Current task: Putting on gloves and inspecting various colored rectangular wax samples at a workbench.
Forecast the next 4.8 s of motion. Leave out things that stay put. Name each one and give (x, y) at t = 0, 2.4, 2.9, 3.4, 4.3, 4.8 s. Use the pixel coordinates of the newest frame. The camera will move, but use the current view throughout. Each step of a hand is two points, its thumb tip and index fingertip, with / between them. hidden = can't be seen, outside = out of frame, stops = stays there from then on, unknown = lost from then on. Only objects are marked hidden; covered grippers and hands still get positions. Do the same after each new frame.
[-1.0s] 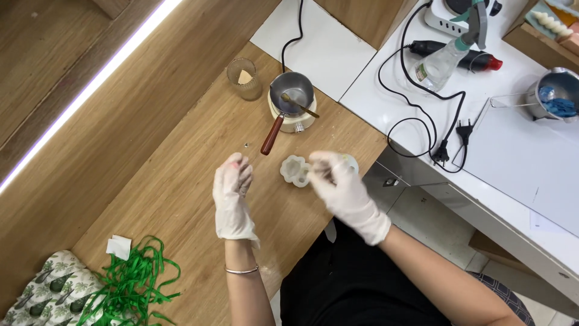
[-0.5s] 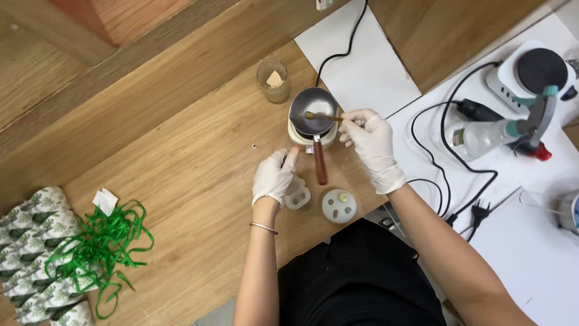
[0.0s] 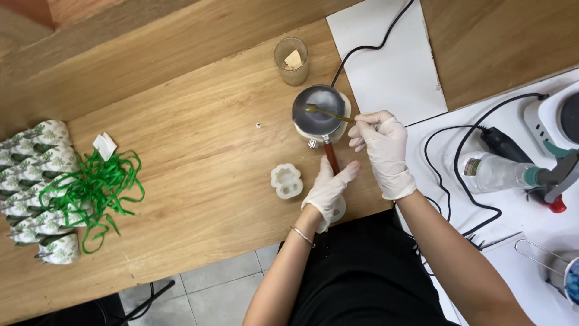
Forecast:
small gold spoon: (330, 114) (392, 103) stops
steel saucepan with wooden handle: (318, 110) (356, 94) stops
cream wax lump: hidden outside outside outside (327, 164) hidden
left hand: (358, 165)/(340, 154) (391, 197)/(392, 192) unknown
right hand: (360, 122)/(359, 121) outside outside outside (461, 275)/(471, 258) (471, 261)/(476, 251)

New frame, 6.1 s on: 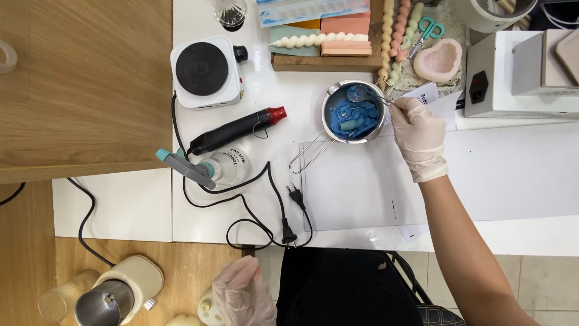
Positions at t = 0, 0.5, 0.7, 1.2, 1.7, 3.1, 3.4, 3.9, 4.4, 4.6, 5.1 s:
metal spoon with wire handle: (375, 97) (374, 121) (373, 126) (374, 116) (367, 123) (367, 123) (367, 123) hidden hidden hidden hidden
blue-stained silicone mold: (313, 10) (313, 10) (313, 10) (313, 10) (301, 1) (325, 218) (331, 203) (359, 111) (353, 96) stops
left hand: (258, 266)/(253, 263) (265, 264)/(260, 260) (267, 265)/(261, 260) (265, 266)/(260, 261) (251, 279)/(250, 267) (307, 211)/(317, 188) (323, 202)/(324, 185) (341, 181)/(347, 167) (290, 219)/(305, 211) (282, 222)/(298, 215) (287, 216)/(303, 211)
right hand: (391, 107)/(398, 106) (385, 134)/(384, 136) (381, 141)/(381, 141) (384, 125)/(389, 124) (331, 29)/(338, 0) (376, 195)/(372, 173) (363, 175)/(350, 177) (379, 95)/(376, 95) (366, 30)/(367, 24) (352, 22)/(361, 12) (346, 36)/(361, 21)

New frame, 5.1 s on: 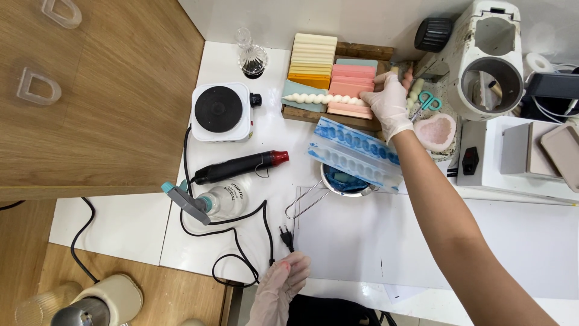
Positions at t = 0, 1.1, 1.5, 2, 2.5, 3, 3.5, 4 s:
pair of orange wax tablets: (308, 81) (308, 81) (311, 82) (319, 60) (316, 226) (347, 235) (361, 254) (281, 287)
white twisted candle: (326, 99) (326, 99) (326, 99) (326, 99) (326, 99) (326, 99) (326, 99) (323, 113)
left hand: (282, 261)/(298, 257) (284, 267)/(297, 265) (284, 268)/(294, 271) (284, 269)/(296, 270) (289, 234)/(313, 183) (315, 238)/(331, 215) (315, 262)/(343, 231) (288, 294)/(276, 268)
right hand: (359, 95)/(375, 83) (321, 89)/(325, 78) (323, 92)/(328, 83) (338, 71)/(340, 62) (328, 250)/(334, 248) (364, 253)/(369, 216) (389, 259)/(392, 232) (338, 113)/(341, 107)

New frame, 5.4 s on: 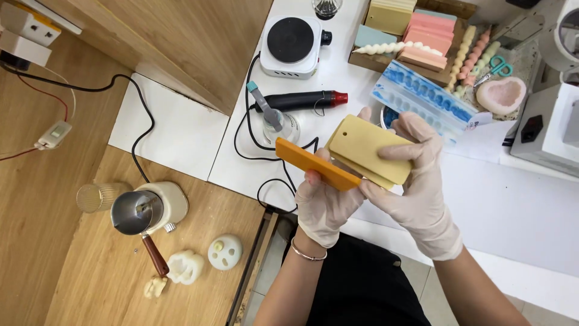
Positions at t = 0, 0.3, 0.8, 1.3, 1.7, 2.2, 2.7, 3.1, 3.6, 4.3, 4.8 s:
pair of orange wax tablets: (318, 164) (318, 170) (324, 177) (334, 161) (326, 157) (305, 191) (300, 189) (303, 191) (305, 194) (308, 195) (318, 203)
pale yellow wax tablet: (355, 164) (358, 166) (378, 166) (374, 165) (363, 164) (332, 203) (327, 196) (330, 199) (330, 200) (332, 202) (346, 212)
pale yellow wax tablet: (372, 149) (390, 144) (418, 143) (416, 141) (406, 138) (404, 33) (381, 17) (380, 27) stops
cream wax tablet: hidden hidden hidden hidden hidden hidden hidden hidden (380, 13) (405, 7) (436, 72)
left hand: (314, 172)/(329, 161) (312, 178)/(325, 174) (312, 186)/(328, 188) (327, 173)/(342, 155) (319, 169)/(339, 148) (304, 192)/(313, 175) (303, 188)/(307, 170) (307, 190)/(309, 174) (307, 192)/(309, 176) (311, 194)/(312, 177) (319, 205)/(326, 185)
right hand: (365, 178)/(386, 153) (386, 173)/(414, 130) (422, 165)/(435, 145) (451, 154)/(443, 147) (445, 144)/(432, 137) (413, 32)/(420, 23) (393, 4)/(393, 13) (394, 5)/outside (378, 40)/(391, 21) (410, 10)/outside (459, 53)/(466, 47)

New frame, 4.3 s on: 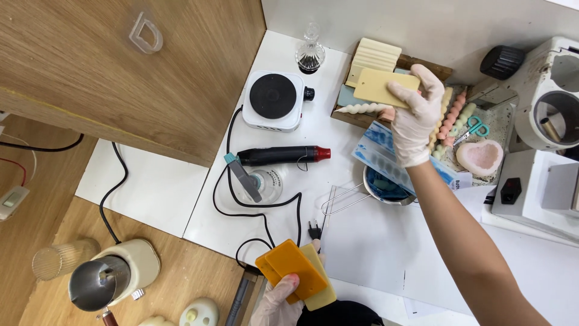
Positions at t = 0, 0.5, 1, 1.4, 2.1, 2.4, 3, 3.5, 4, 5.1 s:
pair of orange wax tablets: (291, 270) (302, 289) (308, 294) (333, 283) (266, 294) (270, 288) (271, 289) (286, 286) (345, 221) (276, 244)
pale yellow wax tablet: (318, 279) (332, 300) (360, 292) (369, 298) (292, 302) (295, 295) (296, 298) (312, 304) (389, 267) hidden
cream wax tablet: (387, 88) (422, 183) (423, 248) (369, 271) (301, 302) (304, 295) (305, 297) (322, 295) hidden (322, 251)
pink wax tablet: hidden hidden hidden hidden (407, 98) (404, 101) (405, 117) (423, 144) (409, 227) (304, 268)
salmon pink wax tablet: hidden hidden hidden hidden hidden hidden hidden hidden (439, 110) (404, 94)
left hand: (295, 273)/(296, 246) (303, 298)/(311, 263) (300, 306)/(315, 279) (338, 302)/(336, 264) (262, 293)/(267, 269) (268, 291)/(273, 268) (271, 291)/(272, 269) (285, 293)/(286, 265) (361, 236)/(357, 204) (298, 264)/(293, 246)
right hand: (392, 91)/(411, 76) (444, 164)/(452, 171) (428, 238)/(445, 253) (383, 286)/(375, 292) (413, 107)/(420, 78) (404, 114)/(411, 96) (414, 125)/(413, 122) (424, 154)/(437, 159) (415, 250)/(425, 257) (407, 105)/(412, 97)

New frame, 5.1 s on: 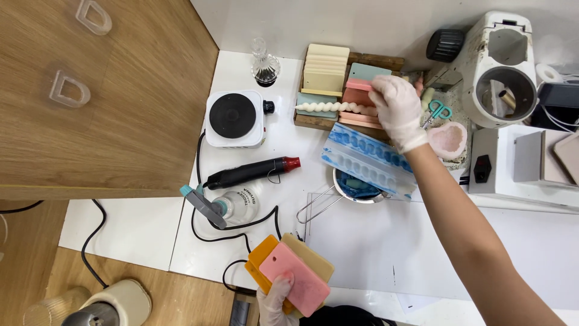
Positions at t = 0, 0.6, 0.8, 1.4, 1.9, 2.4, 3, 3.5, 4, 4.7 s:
pair of orange wax tablets: (263, 258) (298, 224) (290, 225) (262, 223) (265, 249) (247, 271) (250, 266) (256, 264) (280, 225) (262, 230)
pale yellow wax tablet: hidden (357, 279) (348, 282) (316, 263) hidden hidden hidden hidden hidden hidden
cream wax tablet: (310, 257) hidden hidden hidden (316, 243) (298, 260) (299, 257) (307, 258) (347, 222) (316, 280)
pink wax tablet: (295, 278) (337, 230) (329, 233) (302, 225) (303, 257) (284, 278) (286, 275) (292, 276) (327, 236) (291, 233)
salmon pink wax tablet: (364, 86) (401, 264) (381, 265) (337, 209) (369, 94) (362, 97) (361, 108) stops
pink wax tablet: hidden hidden hidden hidden hidden hidden (371, 92) (376, 95) (377, 194) (329, 235)
left hand: (287, 275)/(282, 256) (344, 247)/(326, 212) (337, 241)/(315, 207) (298, 227)/(283, 207) (295, 256)/(286, 243) (278, 278)/(265, 262) (278, 273)/(268, 260) (284, 273)/(275, 259) (317, 241)/(303, 216) (315, 249)/(298, 217)
right hand: (371, 95)/(373, 87) (390, 258)/(387, 276) (428, 284)/(407, 284) (340, 235)/(321, 184) (377, 81)/(376, 78) (360, 105)/(371, 91) (387, 95)/(395, 78) (386, 102)/(390, 97) (402, 221)/(410, 212) (404, 134)/(403, 133)

